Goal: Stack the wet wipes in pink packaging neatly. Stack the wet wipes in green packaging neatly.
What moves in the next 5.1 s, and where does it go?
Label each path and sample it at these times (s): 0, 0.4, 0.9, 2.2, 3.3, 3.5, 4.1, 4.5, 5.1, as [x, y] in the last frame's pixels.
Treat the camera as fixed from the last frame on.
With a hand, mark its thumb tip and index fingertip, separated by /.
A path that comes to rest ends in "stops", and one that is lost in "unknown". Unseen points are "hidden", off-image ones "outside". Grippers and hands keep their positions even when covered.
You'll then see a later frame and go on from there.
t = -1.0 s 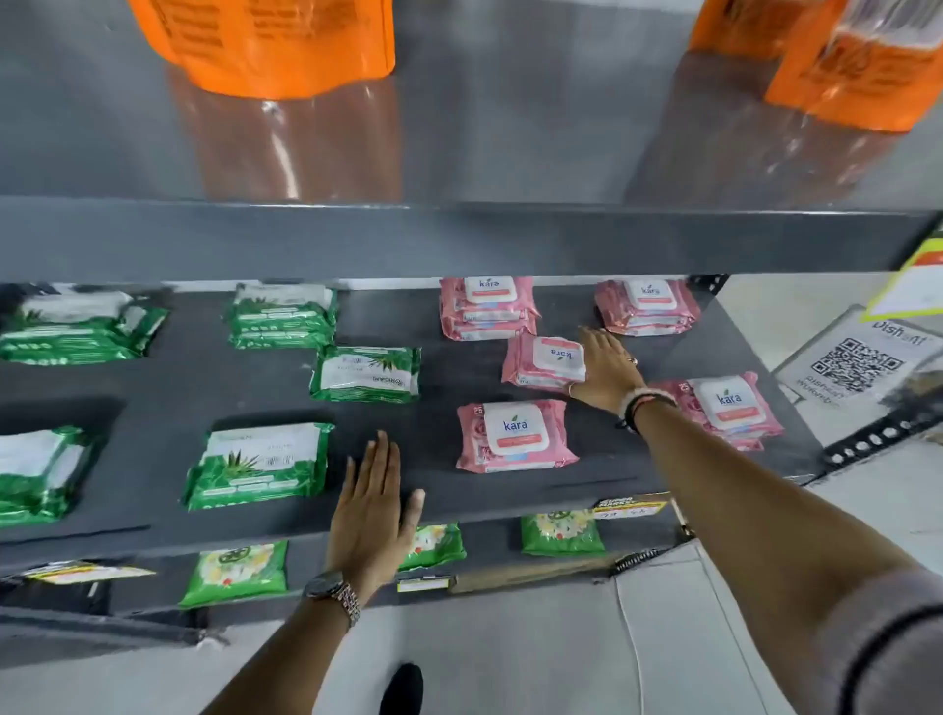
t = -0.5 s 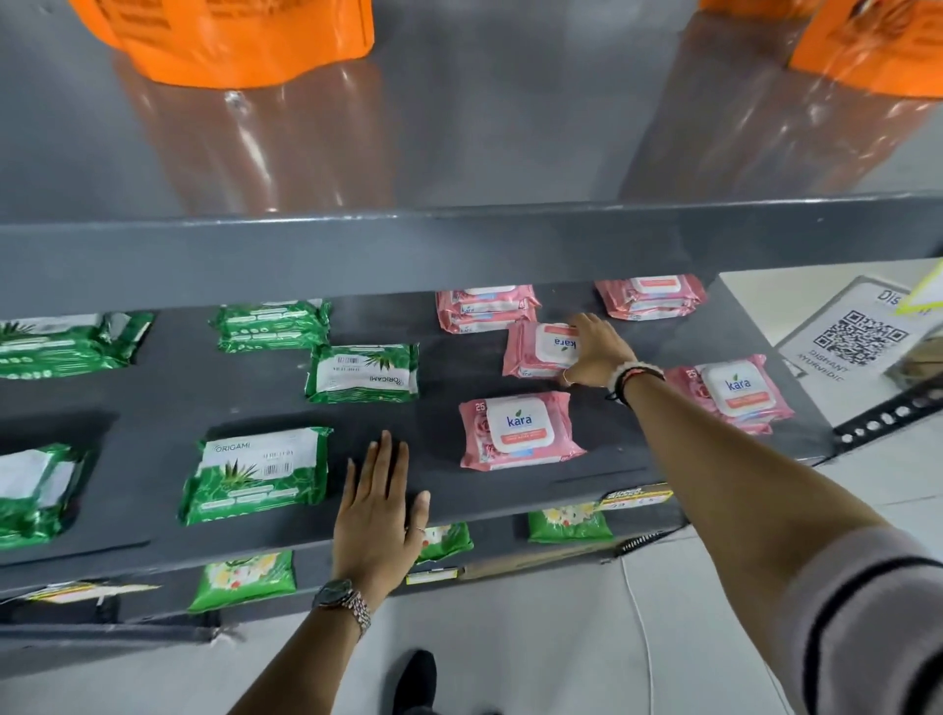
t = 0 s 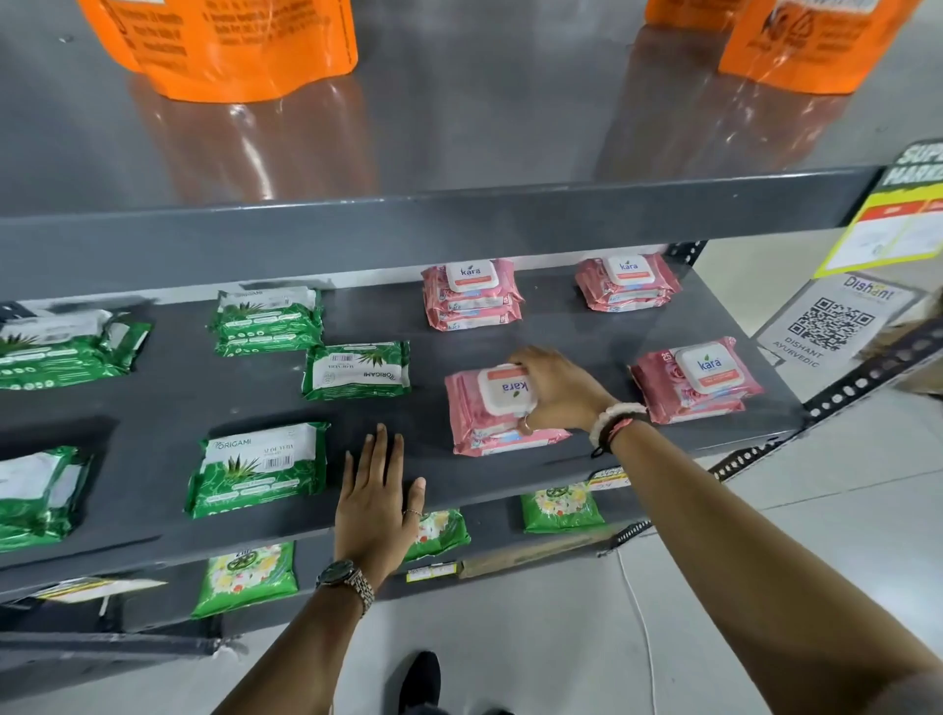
green aloe wet wipes pack: [357, 369] [357, 369] [357, 369] [357, 369] [345, 376] [304, 385] [236, 461] [246, 456] [254, 456]
left hand: [416, 479]/[396, 442] [414, 479]/[395, 445] [415, 479]/[396, 445] [417, 478]/[396, 448] [150, 522]/[148, 484] stops
right hand: [521, 433]/[513, 379] [506, 431]/[487, 361] [479, 373]/[524, 332] [502, 439]/[505, 375] [348, 419]/[357, 351] [303, 436]/[321, 360] [225, 499]/[231, 411] [198, 459]/[256, 396] [288, 451]/[209, 423]

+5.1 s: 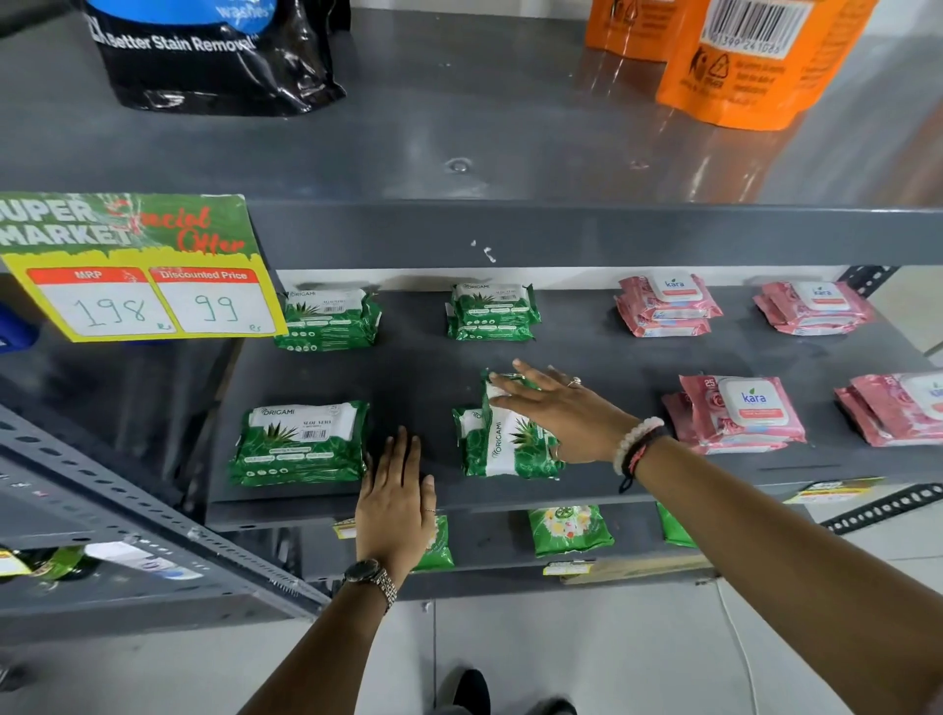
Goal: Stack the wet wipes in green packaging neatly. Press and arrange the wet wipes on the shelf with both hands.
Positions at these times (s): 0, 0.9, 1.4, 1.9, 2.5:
left hand: [425, 476]/[413, 446] [427, 477]/[413, 447] [473, 432]/[450, 399] [542, 421]/[515, 386] [547, 415]/[516, 384]
right hand: [556, 426]/[491, 393] [505, 454]/[516, 396] [595, 413]/[611, 364] [737, 384]/[733, 364] [741, 379]/[733, 354]

